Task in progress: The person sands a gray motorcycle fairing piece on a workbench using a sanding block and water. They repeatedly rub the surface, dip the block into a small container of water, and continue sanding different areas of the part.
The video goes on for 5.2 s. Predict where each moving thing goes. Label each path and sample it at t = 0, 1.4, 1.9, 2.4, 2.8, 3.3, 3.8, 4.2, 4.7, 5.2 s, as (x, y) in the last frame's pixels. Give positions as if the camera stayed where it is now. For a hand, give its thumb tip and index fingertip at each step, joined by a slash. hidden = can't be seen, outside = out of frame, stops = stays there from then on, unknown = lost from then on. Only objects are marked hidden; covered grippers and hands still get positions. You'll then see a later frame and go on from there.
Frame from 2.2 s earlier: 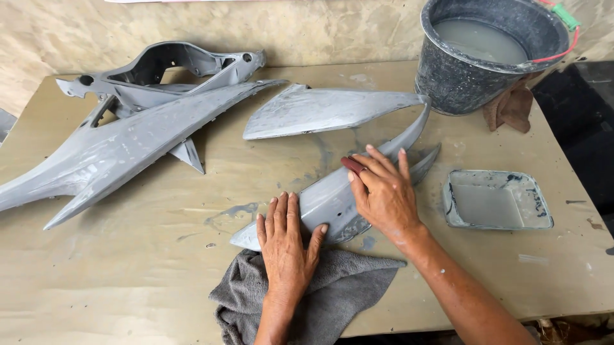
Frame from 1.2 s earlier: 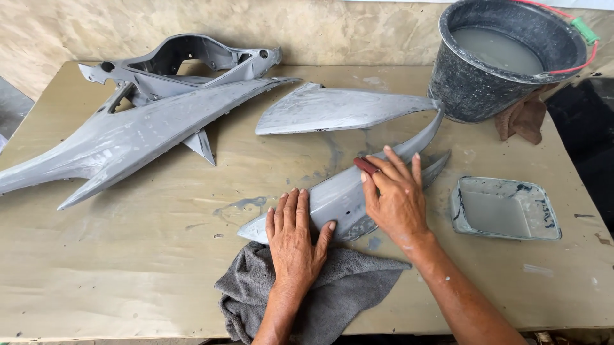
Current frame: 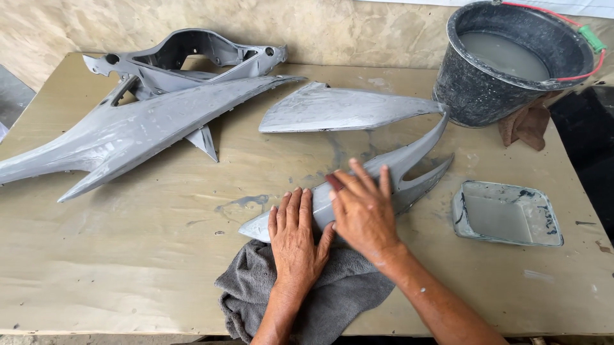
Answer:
dark red sanding block: (335, 182) (376, 155) (332, 189) (326, 195) (337, 193) (339, 193) (331, 194) (346, 179) (335, 184) (321, 188)
left hand: (334, 223)/(305, 191) (335, 225)/(305, 194) (336, 224)/(305, 193) (331, 223)/(304, 191) (335, 223)/(304, 191) (335, 224)/(305, 192) (322, 236)/(287, 204) (313, 240)/(281, 209) stops
right hand: (332, 193)/(337, 192) (377, 162)/(380, 174) (333, 199)/(336, 201) (326, 208)/(332, 213) (336, 204)/(338, 203) (337, 204)/(337, 196) (329, 205)/(332, 203) (343, 189)/(347, 196) (333, 194)/(337, 194) (319, 198)/(323, 194)

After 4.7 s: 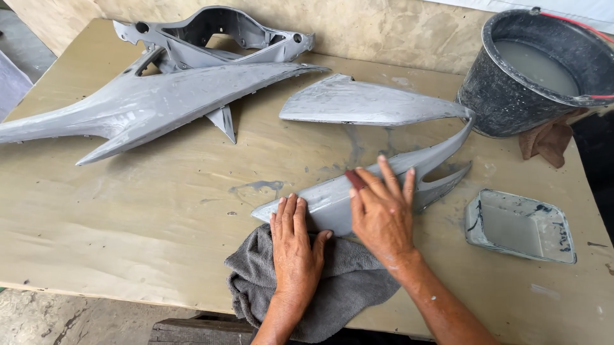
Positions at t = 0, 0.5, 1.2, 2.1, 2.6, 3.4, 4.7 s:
dark red sanding block: (356, 180) (341, 183) (317, 195) (323, 193) (332, 191) (348, 185) (286, 220)
left hand: (328, 233)/(300, 201) (328, 234)/(300, 202) (320, 235)/(300, 202) (322, 237)/(301, 203) (327, 234)/(301, 203) (313, 230)/(298, 207) (288, 236)/(265, 191)
right hand: (354, 190)/(357, 191) (340, 192)/(342, 190) (318, 208)/(320, 206) (321, 203)/(324, 197) (330, 204)/(333, 194) (346, 196)/(348, 198) (287, 234)/(283, 218)

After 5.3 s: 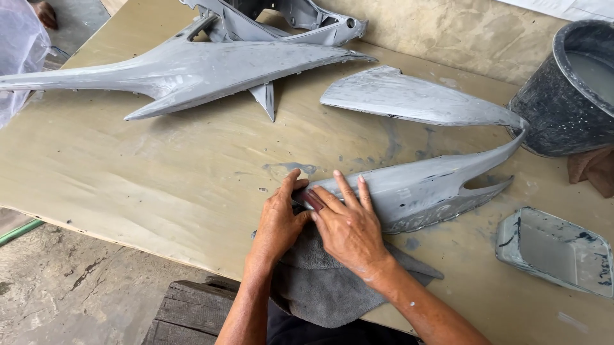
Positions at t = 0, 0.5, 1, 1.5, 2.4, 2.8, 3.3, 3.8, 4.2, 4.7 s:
gray forked motorcycle fairing panel: (408, 192) (411, 191) (411, 190) (410, 190) (430, 186) (430, 185) (433, 189) (439, 192) (439, 184) (442, 183)
dark red sanding block: (314, 200) (311, 201) (316, 203) (329, 194) (385, 174) (381, 181) (406, 184) (419, 187) (433, 185) (426, 197)
left hand: (314, 220)/(298, 172) (306, 217)/(287, 176) (307, 217)/(288, 177) (307, 216)/(289, 178) (343, 218)/(324, 188) (389, 222)/(369, 171) (396, 230)/(375, 175) (409, 214)/(392, 174) (413, 200)/(392, 166) (414, 194)/(393, 164)
right hand: (315, 212)/(314, 201) (312, 211)/(311, 200) (317, 213)/(315, 203) (331, 208)/(330, 197) (384, 186)/(387, 179) (382, 193)/(381, 189) (403, 197)/(403, 185) (417, 200)/(416, 188) (430, 198)/(432, 184) (417, 214)/(425, 191)

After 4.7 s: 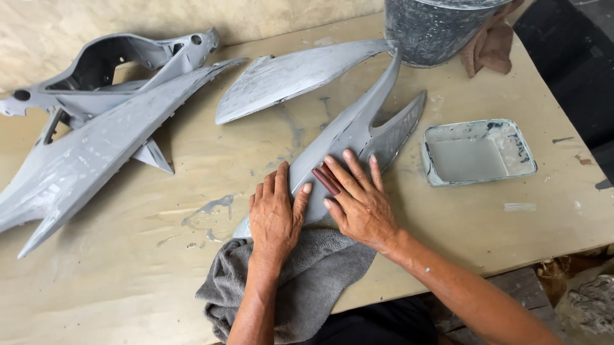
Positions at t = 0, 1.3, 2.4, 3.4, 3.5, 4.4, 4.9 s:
gray forked motorcycle fairing panel: (332, 159) (339, 155) (313, 156) (343, 155) (342, 156) (341, 145) (331, 147)
dark red sanding block: (326, 179) (377, 118) (347, 105) (385, 115) (380, 118) (422, 114) (451, 170)
left hand: (310, 185)/(285, 165) (300, 181)/(281, 167) (298, 235)/(312, 250) (314, 214)/(322, 208) (312, 211)/(318, 203) (406, 222)/(408, 195) (443, 138)/(439, 102)
right hand: (326, 199)/(323, 174) (367, 136)/(370, 126) (327, 136)/(343, 122) (374, 141)/(380, 117) (370, 143)/(378, 123) (412, 139)/(417, 116) (441, 187)/(456, 189)

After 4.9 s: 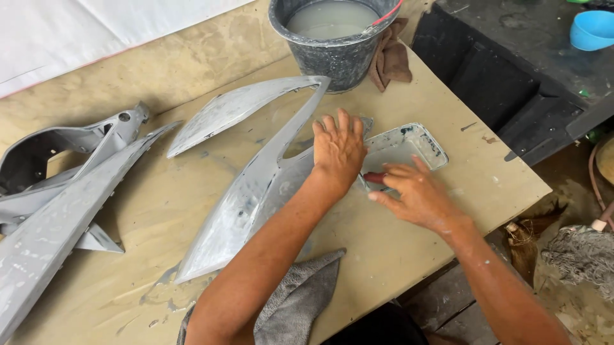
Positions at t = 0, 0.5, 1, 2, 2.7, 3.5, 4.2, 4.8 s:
gray forked motorcycle fairing panel: (271, 184) (272, 182) (271, 185) (272, 184) (263, 188) (285, 179) (279, 179) (274, 181)
dark red sanding block: (375, 178) (365, 181) (359, 181) (348, 182) (347, 157) (326, 166) (329, 170) (299, 194)
small rectangular water container: (401, 156) (394, 156) (371, 166) (354, 173) (365, 168) stops
left hand: (363, 151)/(350, 121) (352, 149)/(347, 117) (351, 151)/(347, 121) (347, 143)/(341, 130) (332, 124)/(332, 110) (303, 154)/(300, 153) (276, 163)/(254, 136) (264, 163)/(257, 145)
right hand: (370, 196)/(386, 192) (365, 195)/(368, 193) (338, 215)/(342, 211) (348, 189)/(363, 191) (345, 169)/(350, 174) (320, 192)/(324, 164) (321, 194)/(326, 163) (296, 220)/(294, 187)

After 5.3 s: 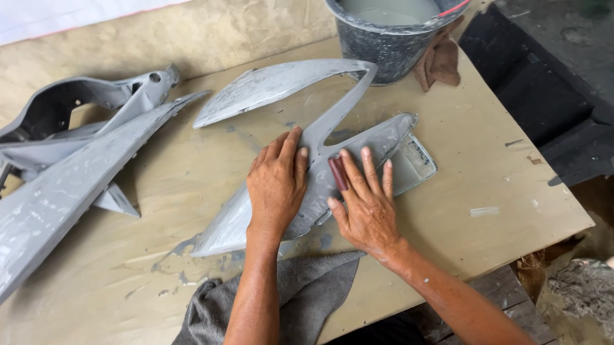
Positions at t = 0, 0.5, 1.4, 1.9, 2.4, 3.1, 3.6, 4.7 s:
dark red sanding block: (339, 173) (371, 153) (377, 150) (366, 156) (354, 161) (390, 139) (389, 138) (378, 162)
left hand: (303, 149)/(298, 129) (311, 151)/(300, 129) (328, 158)/(304, 129) stops
right hand: (331, 200)/(336, 164) (355, 178)/(369, 148) (353, 176)/(376, 142) (349, 181)/(367, 150) (339, 190)/(355, 152) (371, 161)/(385, 158) (373, 162)/(388, 147) (355, 189)/(378, 171)

